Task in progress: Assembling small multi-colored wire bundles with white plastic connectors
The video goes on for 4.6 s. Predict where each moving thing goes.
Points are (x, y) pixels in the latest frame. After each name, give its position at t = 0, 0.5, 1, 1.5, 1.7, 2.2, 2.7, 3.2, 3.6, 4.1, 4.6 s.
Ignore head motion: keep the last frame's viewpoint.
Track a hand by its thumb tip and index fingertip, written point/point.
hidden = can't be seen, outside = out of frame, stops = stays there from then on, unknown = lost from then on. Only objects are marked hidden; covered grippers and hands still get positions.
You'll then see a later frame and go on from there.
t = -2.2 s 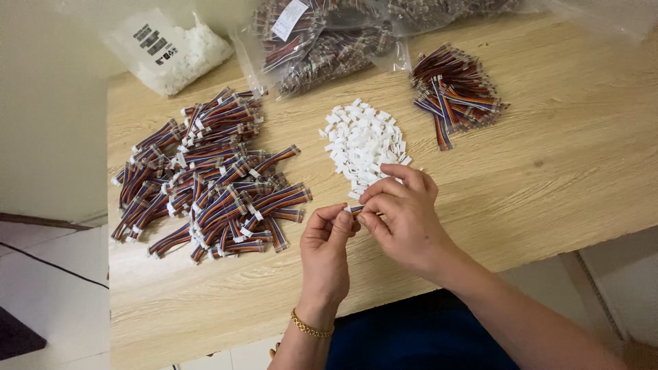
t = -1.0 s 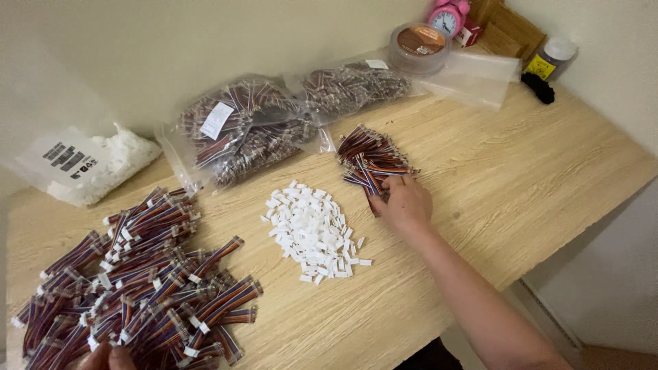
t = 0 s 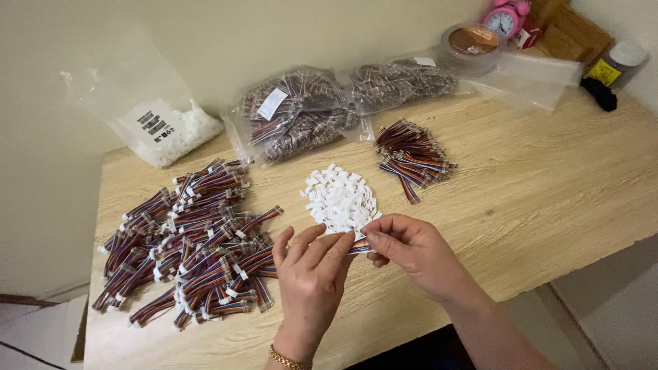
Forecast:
multi-colored wire bundle: (360, 247) (364, 243) (363, 250) (371, 251) (380, 246) (369, 256) (370, 271) (368, 279) (376, 265) (375, 258) (368, 264)
left hand: (352, 245)/(353, 236) (367, 258)/(370, 254) (364, 262)/(370, 264) (367, 263)/(369, 278) (362, 270)/(367, 275) (357, 267)/(361, 273) (366, 272)/(366, 271) (364, 281)/(363, 283) (335, 259)/(334, 250) (344, 251)/(342, 248) (343, 262)/(342, 251)
right hand: (370, 238)/(365, 235) (372, 234)/(370, 238) (371, 239)/(368, 243) (381, 239)/(377, 240) (398, 226)/(393, 224) (382, 251)/(372, 238) (372, 266)/(377, 264) (370, 283)/(373, 282) (376, 262)/(382, 268) (375, 257)/(377, 261) (367, 265)/(369, 272)

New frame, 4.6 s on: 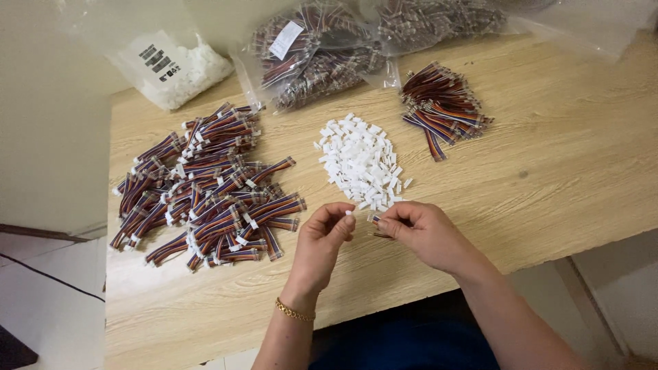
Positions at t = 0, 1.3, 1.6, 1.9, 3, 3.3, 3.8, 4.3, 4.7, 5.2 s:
multi-colored wire bundle: (380, 223) (373, 238) stops
small white plastic connector: (349, 213) (357, 229) stops
left hand: (354, 219)/(353, 208) (350, 229)/(359, 218) (354, 230)/(363, 220) (354, 230)/(362, 220) (353, 229)/(362, 219) (353, 229)/(363, 220) (355, 232)/(361, 221) (356, 232)/(362, 221) (355, 232)/(361, 220) (354, 232)/(356, 219)
right hand: (379, 224)/(380, 232) (374, 239)/(382, 246) (375, 239)/(384, 245) (377, 238)/(387, 245) (380, 236)/(384, 242) (378, 239)/(383, 245) (381, 233)/(387, 241) (380, 235)/(387, 244) (379, 233)/(387, 242) (377, 233)/(381, 238)

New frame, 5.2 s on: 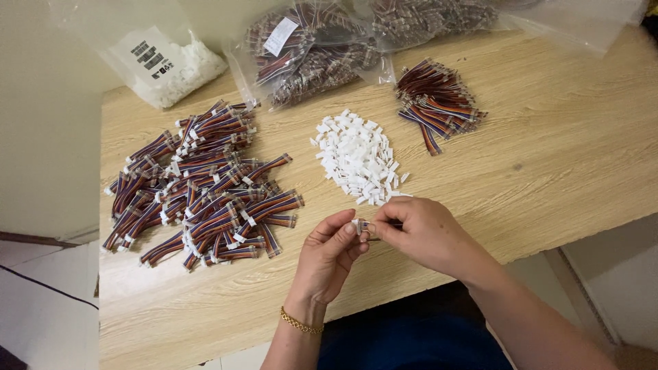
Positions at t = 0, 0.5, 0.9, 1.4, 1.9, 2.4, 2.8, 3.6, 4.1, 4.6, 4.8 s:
multi-colored wire bundle: (370, 228) (371, 229) (370, 227) (369, 226) (368, 225) (365, 224) (366, 225) (363, 208) (364, 201) (366, 199) (372, 203)
small white plastic connector: (358, 226) (359, 227) (360, 227) (359, 224) (359, 221) (356, 221) (359, 222) (344, 204) (343, 196) (342, 192) (344, 198)
left hand: (351, 228)/(354, 214) (354, 228)/(357, 217) (354, 228)/(357, 216) (357, 230)/(358, 219) (359, 226)/(359, 218) (356, 225)/(358, 217) (360, 227)/(362, 220) (339, 203)/(343, 195) (358, 212)/(360, 209) (347, 207)/(352, 211) (352, 208)/(357, 212)
right hand: (376, 227)/(379, 232) (374, 226)/(383, 234) (375, 227)/(383, 235) (374, 227)/(383, 230) (372, 224)/(377, 227) (369, 222)/(375, 225) (372, 222)/(377, 227) (382, 211)/(380, 215) (379, 202)/(383, 208) (379, 202)/(379, 202) (363, 206)/(360, 202)

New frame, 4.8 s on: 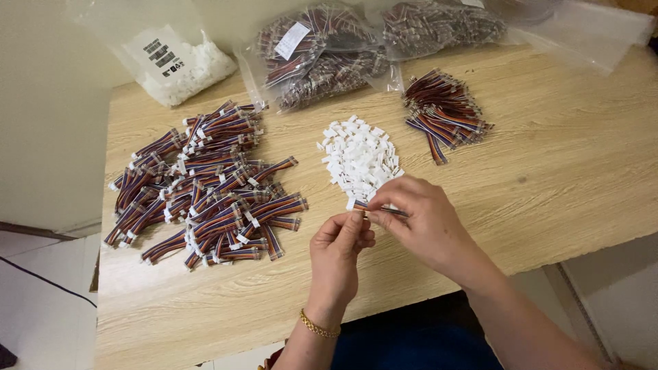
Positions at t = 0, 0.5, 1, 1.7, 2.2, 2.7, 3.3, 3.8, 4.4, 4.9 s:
multi-colored wire bundle: (378, 210) (378, 214) (376, 222) (365, 220) (366, 220) (365, 219) (363, 217) stops
small white plastic connector: (351, 203) (358, 208) (357, 218) (353, 219) (355, 220) (355, 219) (353, 216) stops
right hand: (369, 212)/(367, 208) (375, 220)/(379, 221) (372, 228)/(375, 231) (370, 230)/(377, 237) (374, 229)/(379, 233) (372, 227)/(377, 232) (370, 223)/(375, 230) (369, 223)/(373, 226) (368, 225)/(368, 226) (366, 221)/(367, 224)

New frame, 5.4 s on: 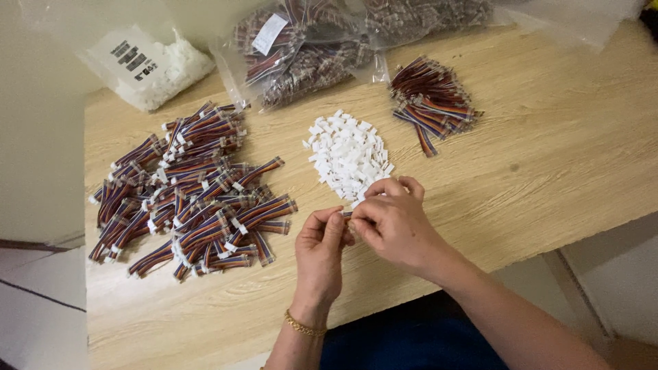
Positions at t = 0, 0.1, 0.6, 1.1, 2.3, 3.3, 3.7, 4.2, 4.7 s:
multi-colored wire bundle: (347, 215) (345, 214) (172, 204) hidden hidden hidden hidden hidden hidden
small white plastic connector: (340, 214) (338, 213) (149, 206) hidden hidden hidden hidden hidden hidden
multi-colored wire bundle: hidden hidden (460, 113) (459, 107) (380, 214) (386, 212) (381, 226) (378, 235) (370, 227)
left hand: (338, 216)/(342, 211) (335, 215)/(337, 210) (153, 210)/(151, 207) (201, 218)/(180, 195) (380, 226)/(387, 228) (370, 227)/(374, 234) (372, 229)/(371, 232) (375, 238)/(376, 239) (353, 218)/(354, 211)
right hand: (354, 222)/(355, 223) (349, 223)/(353, 222) (469, 118)/(469, 106) (466, 107)/(470, 104) (384, 205)/(380, 203) (400, 206)/(392, 185) (384, 222)/(387, 221) (379, 230)/(387, 237) (376, 228)/(383, 235)

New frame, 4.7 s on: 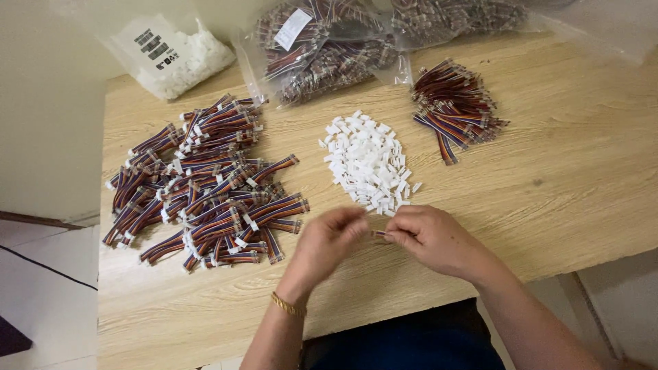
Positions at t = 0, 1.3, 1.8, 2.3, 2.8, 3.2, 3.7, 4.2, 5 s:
small white plastic connector: hidden (367, 219) (362, 223) (366, 229) stops
left hand: (366, 224)/(367, 217) (365, 229)/(365, 212) (356, 229)/(359, 215) (361, 234)/(367, 219) stops

